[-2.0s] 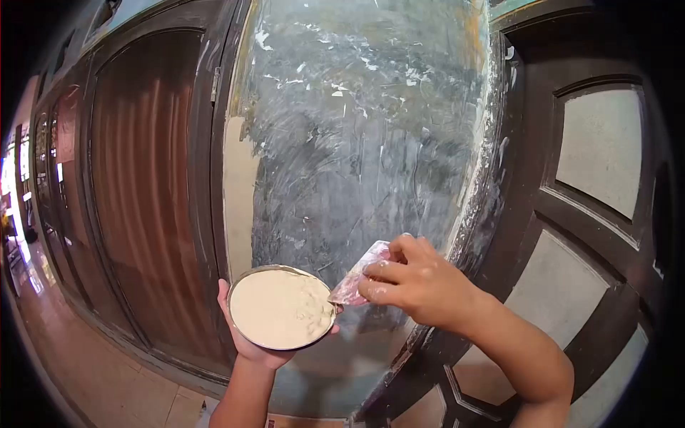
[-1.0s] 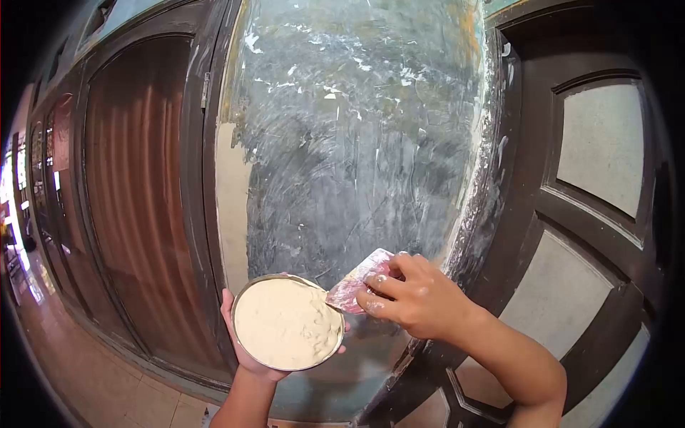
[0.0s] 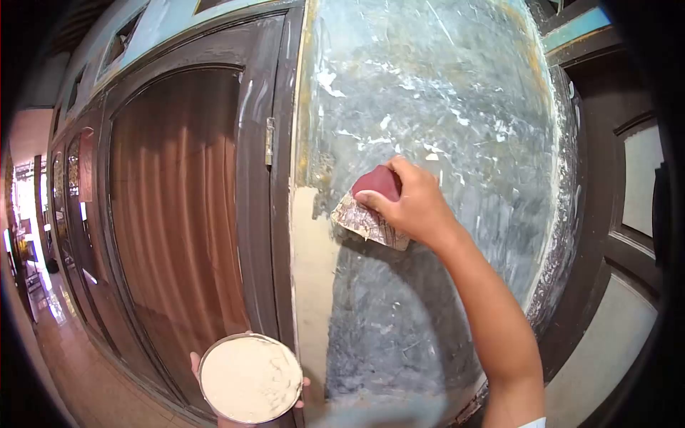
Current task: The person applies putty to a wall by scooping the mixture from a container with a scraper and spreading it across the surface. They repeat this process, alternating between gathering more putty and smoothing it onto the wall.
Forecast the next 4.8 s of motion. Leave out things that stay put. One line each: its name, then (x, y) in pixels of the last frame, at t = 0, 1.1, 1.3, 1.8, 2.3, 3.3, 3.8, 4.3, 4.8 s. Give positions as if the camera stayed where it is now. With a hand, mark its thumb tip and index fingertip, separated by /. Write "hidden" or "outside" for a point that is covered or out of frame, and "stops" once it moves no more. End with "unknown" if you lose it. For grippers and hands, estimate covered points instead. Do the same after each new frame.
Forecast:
round container of putty: (250, 379) (219, 373) (204, 377) (198, 378) (196, 379) (193, 383) (186, 398) (206, 400) (312, 385)
red-handled putty scraper: (372, 208) (338, 195) (360, 170) (340, 209) (365, 167) (349, 220) (371, 173) (375, 164) (388, 322)
left hand: (193, 348)/(250, 329) (166, 357)/(221, 338) (153, 361)/(209, 343) (148, 361)/(203, 345) unknown
right hand: (358, 196)/(381, 177) (318, 190)/(347, 162) (340, 155)/(376, 142) (320, 222)/(348, 191) (352, 147)/(390, 141) (332, 222)/(365, 204) (351, 162)/(389, 159) (367, 134)/(401, 143) (368, 303)/(381, 299)

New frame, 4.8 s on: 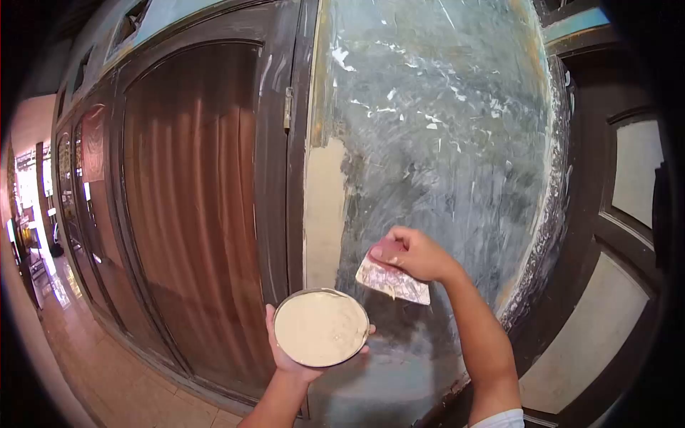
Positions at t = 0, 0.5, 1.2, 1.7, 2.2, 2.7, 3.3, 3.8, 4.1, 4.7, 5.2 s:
round container of putty: (321, 328) (379, 380) (385, 395) (364, 381) (361, 375) (368, 372) (393, 373) (381, 389) (324, 382) (229, 335) (213, 316)
red-handled putty scraper: (391, 272) (428, 336) (433, 362) (413, 361) (409, 354) (412, 349) (426, 343) (433, 317) (410, 222) (345, 127) (343, 116)
left hand: (266, 302)/(337, 291) (332, 362)/(386, 346) (342, 381)/(392, 368) (315, 365)/(368, 353) (314, 356)/(368, 347) (321, 352)/(373, 343) (350, 351)/(398, 346) (333, 373)/(388, 362) (270, 370)/(329, 353) (188, 323)/(230, 308) (174, 304)/(215, 288)
right hand: (374, 252)/(384, 251) (414, 320)/(416, 329) (441, 355)/(436, 349) (430, 369)/(416, 364) (424, 370)/(407, 360) (426, 366)/(409, 355) (435, 360)/(422, 349) (449, 320)/(446, 310) (413, 213)/(429, 194) (329, 119)/(362, 101) (325, 109)/(356, 87)

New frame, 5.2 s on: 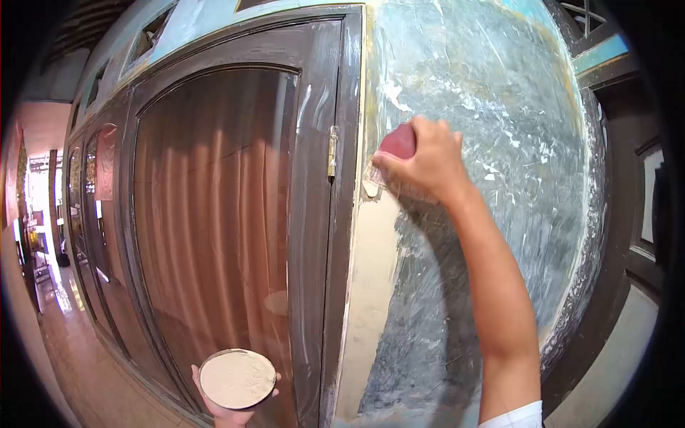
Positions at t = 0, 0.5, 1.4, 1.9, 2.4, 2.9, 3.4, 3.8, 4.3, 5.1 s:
round container of putty: (238, 380) (243, 382) (254, 381) (251, 381) (250, 382) (245, 385) (303, 386) (420, 384) (442, 392) (423, 392)
red-handled putty scraper: (397, 164) (392, 172) (392, 171) (399, 177) (423, 144) (392, 179) (495, 196) (510, 310) (515, 330) (487, 325)
left hand: (191, 364)/(239, 350) (197, 367)/(244, 353) (205, 364)/(256, 349) (204, 366)/(253, 352) (204, 368)/(251, 352) (197, 374)/(245, 358) (246, 376)/(308, 352) (351, 379)/(428, 342) (374, 385)/(449, 346) (352, 370)/(442, 345)
right hand: (379, 155)/(410, 130) (370, 166)/(402, 139) (373, 161)/(405, 136) (382, 174)/(411, 145) (404, 127)/(438, 113) (371, 176)/(402, 144) (502, 172)/(503, 162) (528, 308)/(526, 297) (529, 352)/(518, 347) (498, 354)/(488, 340)

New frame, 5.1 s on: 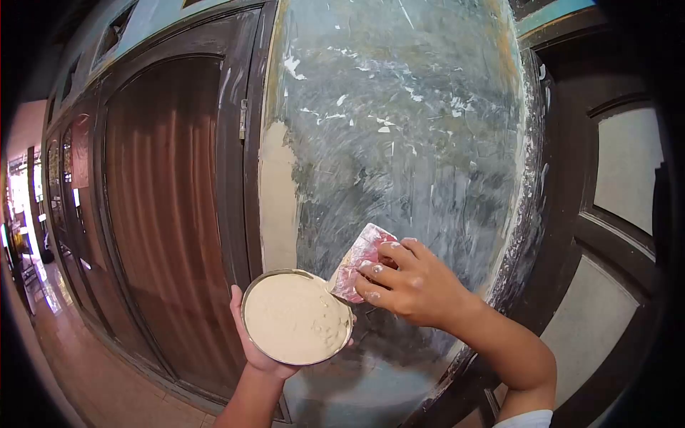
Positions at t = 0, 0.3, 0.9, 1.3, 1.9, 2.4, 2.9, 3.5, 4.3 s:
round container of putty: (296, 318) (295, 321) (294, 331) (233, 326) (194, 320) (187, 325) (190, 333) (190, 350) (190, 344)
red-handled putty scraper: (362, 263) (355, 262) (343, 251) (340, 196) (318, 177) (325, 160) (331, 161) (324, 161) (343, 150)
left hand: (233, 286)/(313, 276) (234, 288)/(311, 280) (232, 299)/(301, 290) (179, 303)/(240, 287) (145, 304)/(195, 281) (136, 311)/(185, 287) (141, 322)/(188, 297) (139, 339)/(186, 314) (139, 329)/(189, 308)
right hand: (377, 295)/(364, 279) (372, 293)/(357, 277) (365, 259)/(351, 252) (334, 189)/(350, 165) (303, 173)/(325, 146) (306, 150)/(337, 137) (313, 151)/(346, 138) (307, 155)/(338, 142) (335, 129)/(369, 122)

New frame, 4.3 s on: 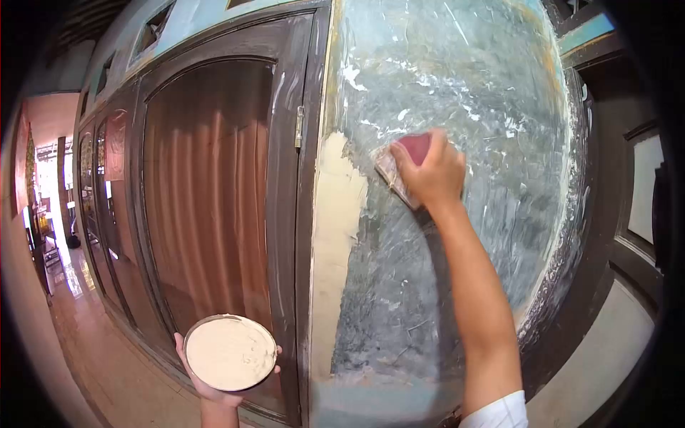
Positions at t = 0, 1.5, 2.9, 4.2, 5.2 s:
round container of putty: (230, 353) (319, 332) (385, 348) (255, 320) (225, 320)
red-handled putty scraper: (404, 166) (394, 291) (428, 290) (371, 150) (366, 151)
left hand: (175, 334)/(233, 316) (264, 295)/(340, 296) (330, 308)/(407, 308) (208, 301)/(259, 286) (184, 305)/(227, 287)
right hand: (397, 144)/(429, 138) (407, 322)/(389, 312) (436, 320)/(425, 308) (355, 138)/(377, 121) (345, 138)/(375, 123)

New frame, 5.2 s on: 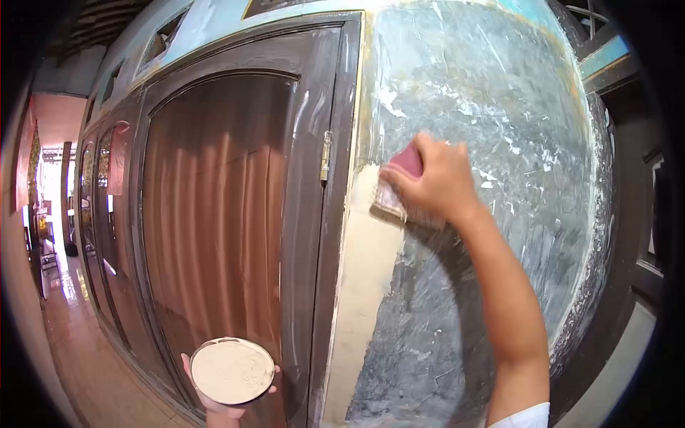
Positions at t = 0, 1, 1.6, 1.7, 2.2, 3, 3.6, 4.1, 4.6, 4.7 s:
round container of putty: (232, 372) (200, 372) (206, 375) (200, 376) (193, 381) (196, 402) (181, 390) (269, 404) outside outside
red-handled putty scraper: (406, 188) (402, 209) (398, 179) (394, 169) (433, 166) (429, 188) (406, 158) (466, 208) (432, 411) (437, 414)
left hand: (183, 352)/(235, 337) (153, 354)/(197, 342) (159, 357)/(203, 344) (154, 359)/(199, 347) (147, 361)/(193, 353) (147, 381)/(194, 370) (136, 369)/(180, 358) (216, 376)/(281, 370) (345, 420)/(412, 408) outside/(411, 416)
right hand: (383, 172)/(415, 155) (388, 177)/(421, 161) (380, 163)/(415, 147) (374, 155)/(411, 138) (411, 149)/(444, 139) (418, 159)/(448, 155) (387, 141)/(421, 128) (466, 169)/(481, 177) (425, 392)/(420, 398) (430, 400)/(428, 406)

